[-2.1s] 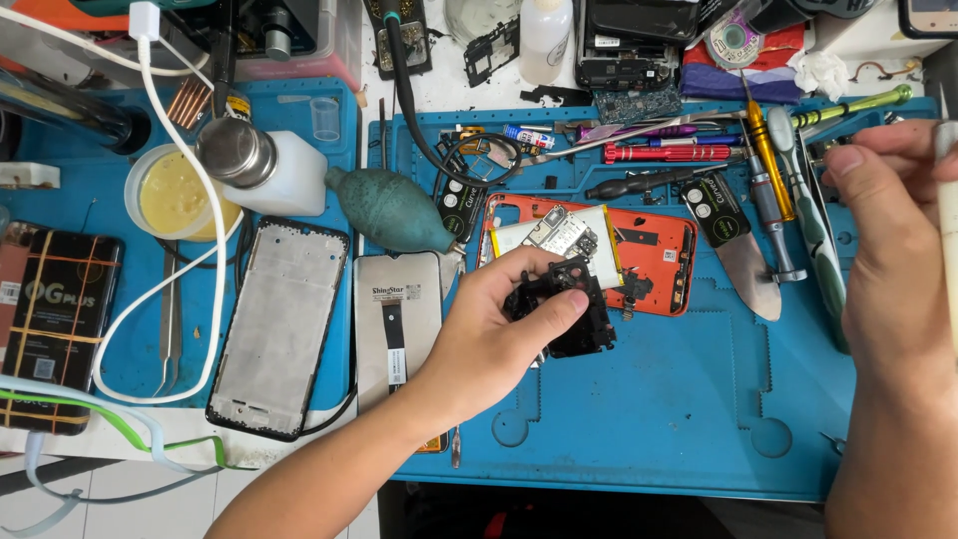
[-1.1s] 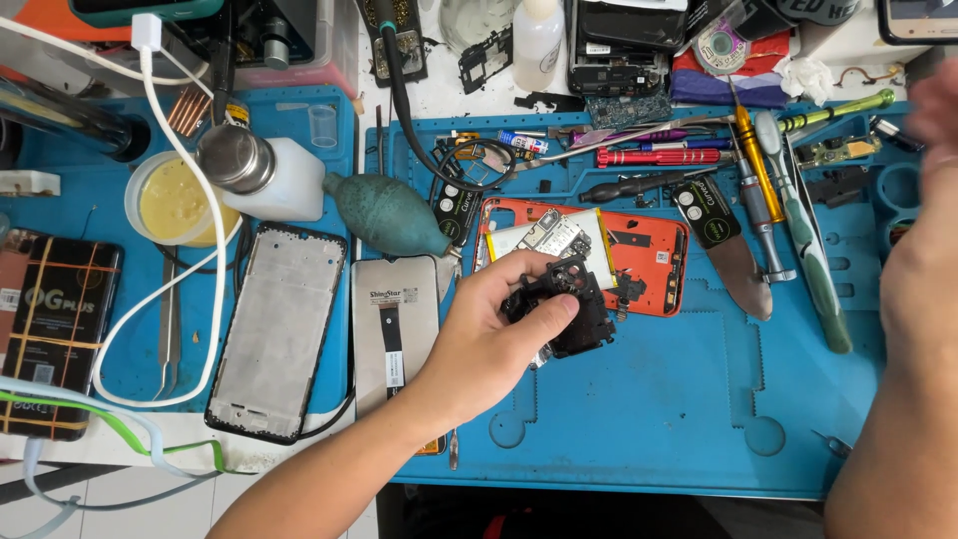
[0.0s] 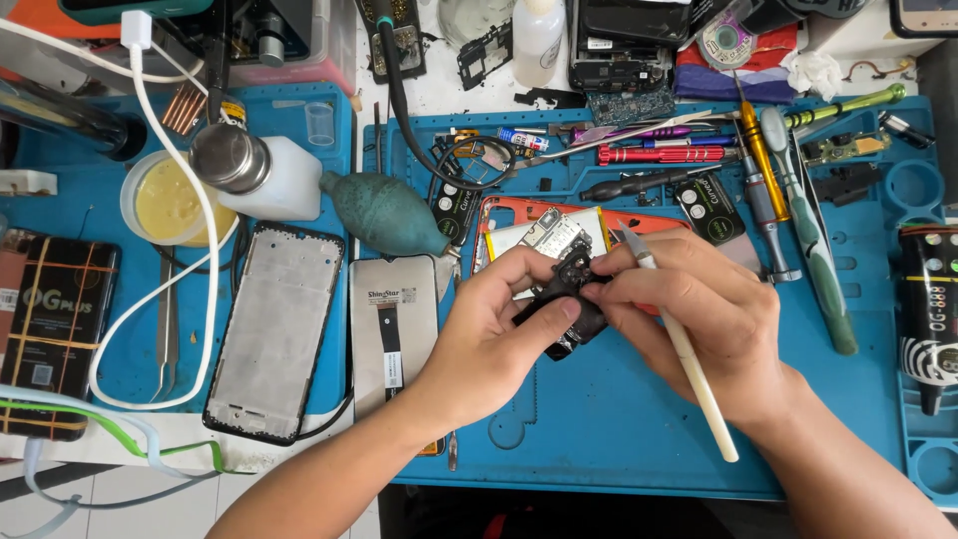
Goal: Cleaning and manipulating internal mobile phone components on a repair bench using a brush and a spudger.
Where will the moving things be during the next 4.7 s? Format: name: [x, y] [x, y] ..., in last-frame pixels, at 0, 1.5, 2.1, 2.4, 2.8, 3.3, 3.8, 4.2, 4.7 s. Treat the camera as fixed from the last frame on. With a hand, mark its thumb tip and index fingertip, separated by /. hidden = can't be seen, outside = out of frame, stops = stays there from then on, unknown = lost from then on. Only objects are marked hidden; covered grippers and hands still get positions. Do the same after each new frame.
craft knife with cream handle: [678, 341] [736, 353] [736, 351] [733, 350] [653, 406] [628, 409] [671, 400] [673, 399] [684, 401]
left hand: [575, 302]/[563, 296] [568, 296]/[541, 296] [567, 295]/[539, 296] [568, 295]/[539, 297] [564, 299]/[536, 303] [566, 300]/[537, 302] [567, 297]/[533, 303] [566, 296]/[535, 305] [562, 301]/[541, 305]
right hand: [601, 297]/[609, 297] [621, 300]/[607, 298] [619, 302]/[606, 301] [614, 304]/[602, 298] [585, 329]/[583, 308] [565, 336]/[577, 306] [596, 319]/[593, 309] stops

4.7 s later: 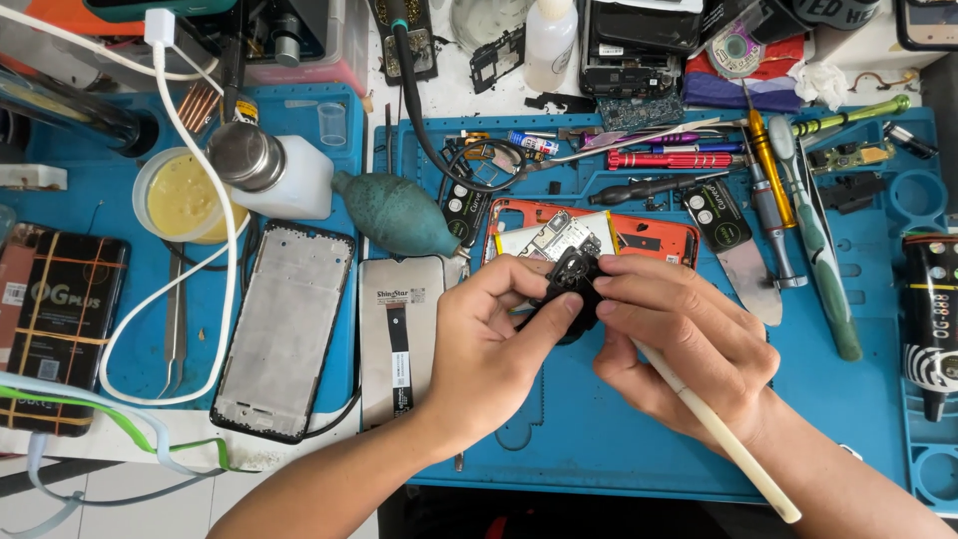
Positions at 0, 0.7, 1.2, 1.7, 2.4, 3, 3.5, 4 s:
craft knife with cream handle: [695, 403] [705, 407] [702, 403] [703, 400] [720, 410] [719, 406] [662, 348] [649, 347]
left hand: [573, 303]/[551, 307] [575, 303]/[552, 307] [575, 303]/[552, 304] [573, 306]/[549, 305] [578, 313]/[565, 322] [576, 303]/[555, 303] [583, 308]/[557, 313] [587, 314]/[574, 319]
right hand: [608, 320]/[604, 317] [607, 336]/[610, 320] [608, 328]/[607, 318] [610, 315]/[608, 316] [620, 320]/[621, 325] [618, 329]/[617, 315] [612, 296]/[613, 292] [610, 286]/[611, 289]

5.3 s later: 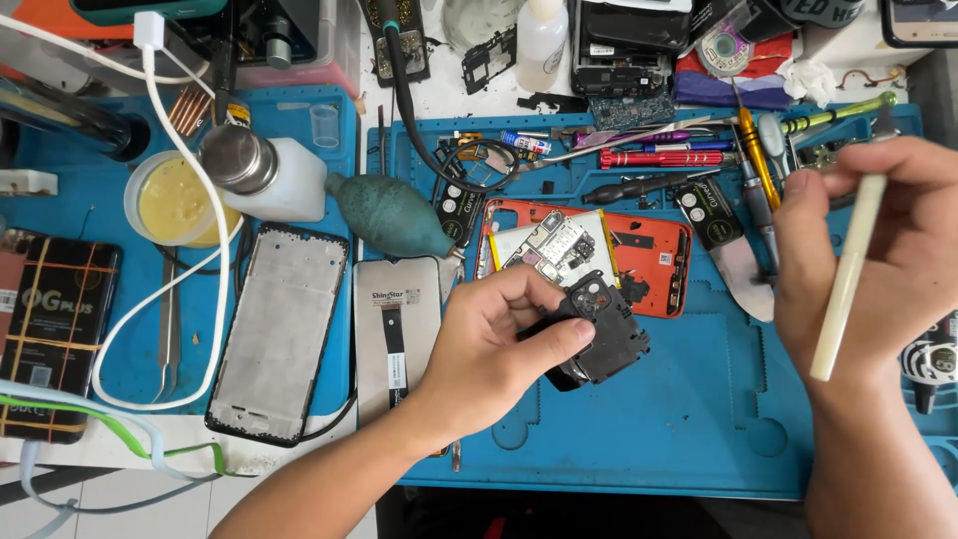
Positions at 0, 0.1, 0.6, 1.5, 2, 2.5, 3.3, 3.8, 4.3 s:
craft knife with cream handle: [856, 240] [869, 234] [830, 252] [817, 253] [747, 308] [751, 315] [747, 337] [754, 318] [756, 317]
left hand: [586, 329]/[563, 324] [586, 330]/[562, 324] [586, 328]/[557, 325] [587, 327]/[554, 323] [591, 326]/[560, 322] [566, 302]/[585, 290] [578, 318]/[568, 331] [576, 301]/[579, 313] [568, 292]/[579, 302]
right hand: [808, 170]/[849, 160] [812, 165]/[866, 150] [795, 171]/[803, 167] [766, 177]/[785, 174] [636, 315]/[631, 268] [633, 321]/[635, 287] [622, 344]/[634, 323] [629, 327]/[642, 305] [633, 327]/[645, 303]

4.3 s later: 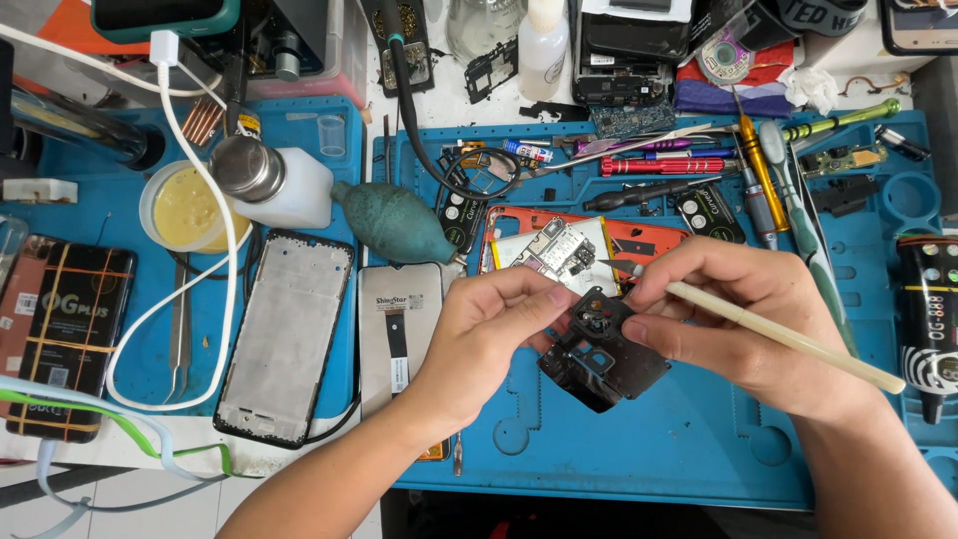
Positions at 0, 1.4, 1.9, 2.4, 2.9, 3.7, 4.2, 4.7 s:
black plastic phone motherboard cover: [602, 349] [606, 322] [606, 327] stops
craft knife with cream handle: [751, 322] [803, 306] [771, 286] [754, 280] [762, 280] [761, 288] stops
left hand: [565, 296]/[576, 307] [579, 317]/[573, 297] stops
right hand: [630, 332]/[641, 307] [686, 295]/[678, 290] [660, 303]/[673, 282] [657, 298]/[664, 282] [665, 300]/[669, 276] [658, 302]/[669, 281] stops

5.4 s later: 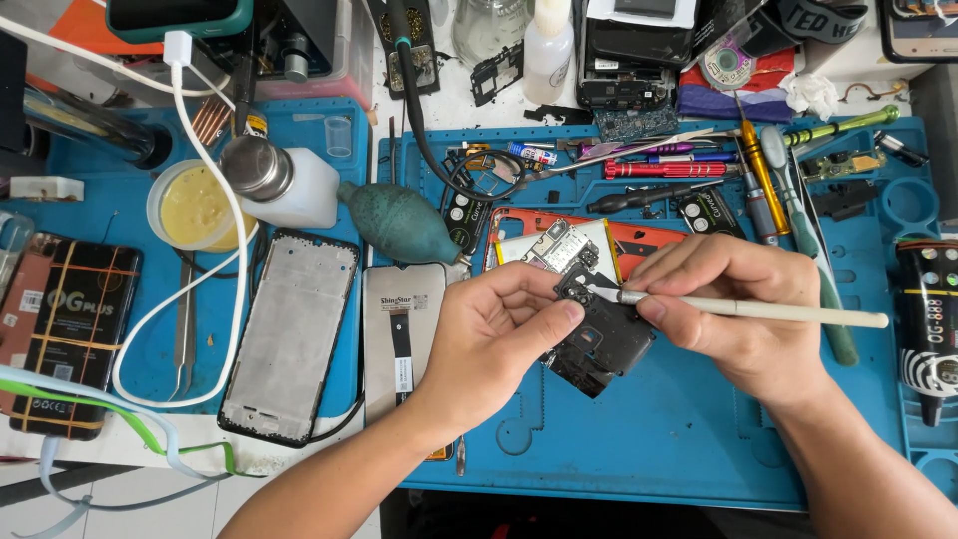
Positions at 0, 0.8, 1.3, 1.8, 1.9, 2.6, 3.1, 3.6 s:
craft knife with cream handle: [738, 307] [750, 308] [739, 306] [754, 296] [764, 302] [741, 326] [729, 342] [723, 343]
right hand: [643, 308]/[658, 294] [655, 307]/[669, 289] [644, 307]/[660, 296] [662, 296]/[676, 278] [666, 297]/[681, 281] [639, 310]/[653, 303] [631, 313]/[645, 312] [620, 315]/[644, 310]

